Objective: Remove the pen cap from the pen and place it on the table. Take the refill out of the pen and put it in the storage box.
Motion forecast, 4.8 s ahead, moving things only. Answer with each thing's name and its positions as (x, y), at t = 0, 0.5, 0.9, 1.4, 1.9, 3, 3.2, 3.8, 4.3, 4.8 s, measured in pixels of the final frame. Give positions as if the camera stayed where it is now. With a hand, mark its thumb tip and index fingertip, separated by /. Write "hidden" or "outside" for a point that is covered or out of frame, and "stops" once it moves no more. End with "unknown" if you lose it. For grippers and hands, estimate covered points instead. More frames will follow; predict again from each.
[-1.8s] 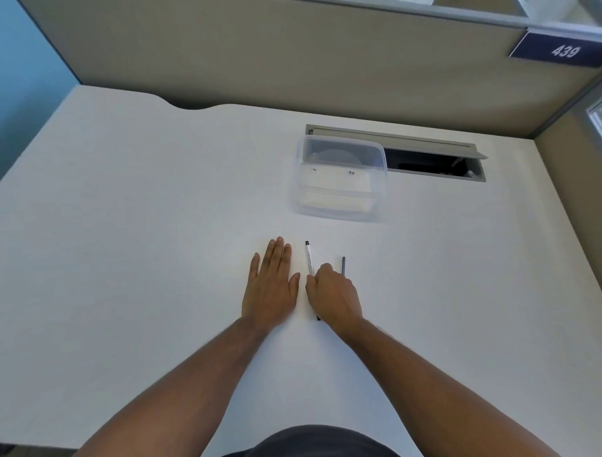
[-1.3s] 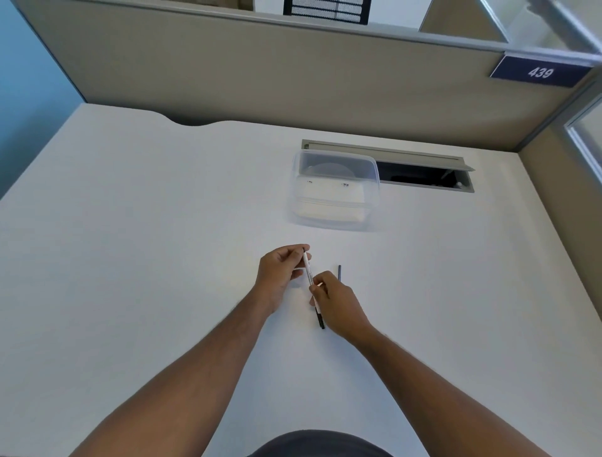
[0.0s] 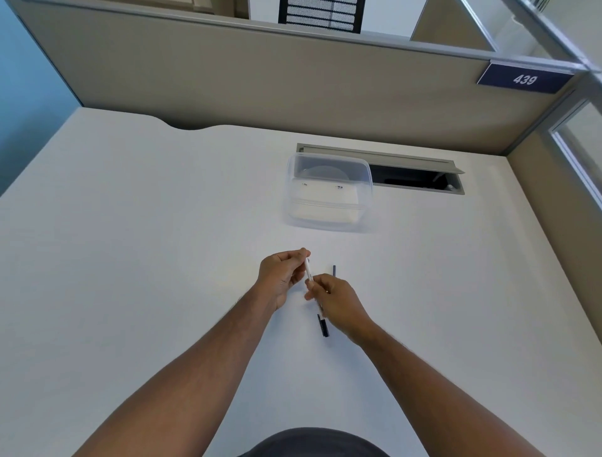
white pen barrel with black end: (316, 296) (325, 307) (329, 298) (338, 265) (331, 253) (332, 274) (318, 293) (294, 285) stops
small black pen cap: hidden (294, 245) (299, 271) stops
thin blue pen refill: hidden hidden hidden hidden hidden (312, 287) (312, 287) (312, 287) (312, 287) (316, 269)
left hand: (306, 253)/(309, 255) (292, 234)/(291, 237) (298, 258)/(302, 262) (281, 274)/(284, 259) (282, 278)/(283, 258) (282, 277)/(283, 257) (281, 276)/(283, 257) (276, 277)/(280, 256) (270, 283)/(280, 256) (271, 283)/(280, 255)
right hand: (310, 283)/(307, 292) (318, 298)/(325, 301) (328, 285)/(325, 284) (331, 266)/(324, 261) (327, 253)/(325, 262) (332, 276)/(325, 260) (333, 309)/(316, 278) (306, 305)/(292, 272) (324, 281)/(326, 289) (323, 277)/(324, 281)

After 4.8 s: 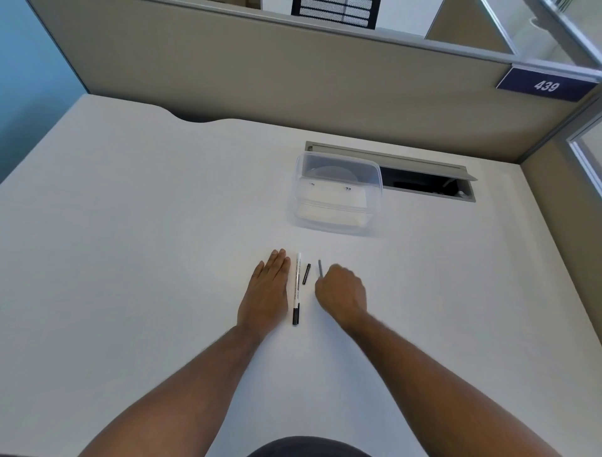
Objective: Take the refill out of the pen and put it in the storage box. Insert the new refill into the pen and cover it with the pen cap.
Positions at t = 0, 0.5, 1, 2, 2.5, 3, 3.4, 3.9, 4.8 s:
white pen barrel with black end: (297, 289) (297, 289) (297, 289) (295, 289) (290, 284) (281, 282) (278, 291) (281, 297) (281, 299)
thin blue pen refill: (321, 273) (341, 185) (337, 192) (326, 220) stops
thin dark pen refill: (338, 290) (338, 290) (338, 290) (338, 290) (338, 290) (339, 293) (329, 265) (306, 237) (288, 251)
left hand: (274, 284)/(284, 256) (276, 282)/(284, 260) (277, 284)/(285, 261) (278, 282)/(285, 254) (293, 271)/(293, 260) (281, 269)/(284, 262) (282, 276)/(286, 270) (288, 284)/(294, 274) (290, 284)/(294, 274)
right hand: (328, 281)/(329, 286) (362, 189)/(349, 188) (360, 186)/(348, 182) (298, 304)/(305, 309) (291, 296)/(301, 302) (340, 282)/(351, 284) (338, 269)/(338, 272) (316, 237)/(321, 220) (300, 242)/(294, 238)

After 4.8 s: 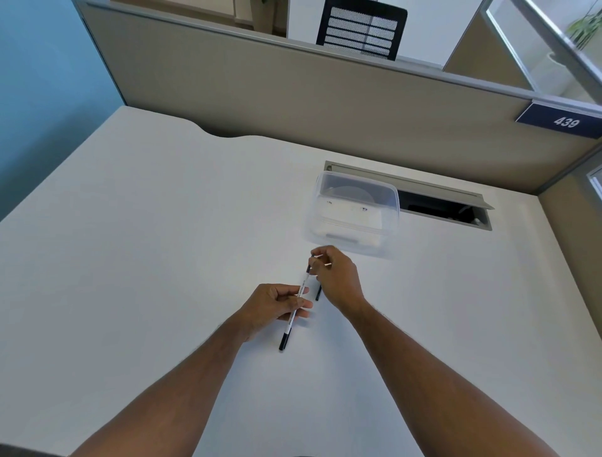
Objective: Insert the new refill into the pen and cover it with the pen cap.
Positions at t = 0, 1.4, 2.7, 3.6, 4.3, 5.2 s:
white pen barrel with black end: (293, 314) (333, 295) (341, 305) (344, 308) (345, 309) (341, 293)
small black pen cap: (319, 293) (362, 251) hidden hidden hidden (356, 254)
left hand: (304, 299)/(308, 290) (344, 282)/(348, 273) (353, 297)/(361, 291) (353, 296)/(364, 295) (353, 298)/(364, 300) (352, 281)/(361, 282)
right hand: (316, 258)/(311, 255) (370, 254)/(360, 251) (364, 270)/(365, 264) (364, 264)/(361, 270) (363, 264)/(362, 275) (364, 279)/(362, 264)

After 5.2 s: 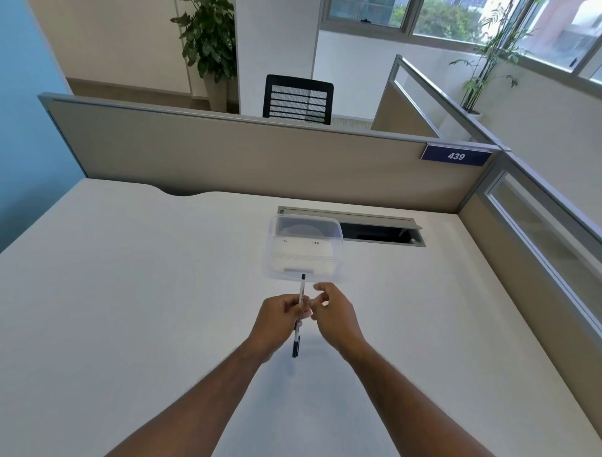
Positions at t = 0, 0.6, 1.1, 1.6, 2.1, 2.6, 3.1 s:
white pen barrel with black end: (299, 317) (293, 317) (289, 328) (295, 333) (293, 339) (291, 342) (307, 328)
small black pen cap: (304, 277) (292, 276) (283, 287) hidden hidden hidden (305, 296)
left hand: (305, 302)/(313, 302) (292, 303)/(301, 300) (280, 294)/(286, 289) (285, 289)/(291, 295) (283, 292)/(291, 298) (282, 292)/(290, 300) (269, 297)/(273, 292)
right hand: (316, 300)/(314, 287) (292, 340)/(295, 344) (288, 354)/(298, 355) (292, 344)/(300, 351) (290, 345)/(289, 353) (290, 344)/(291, 350) (299, 330)/(311, 335)

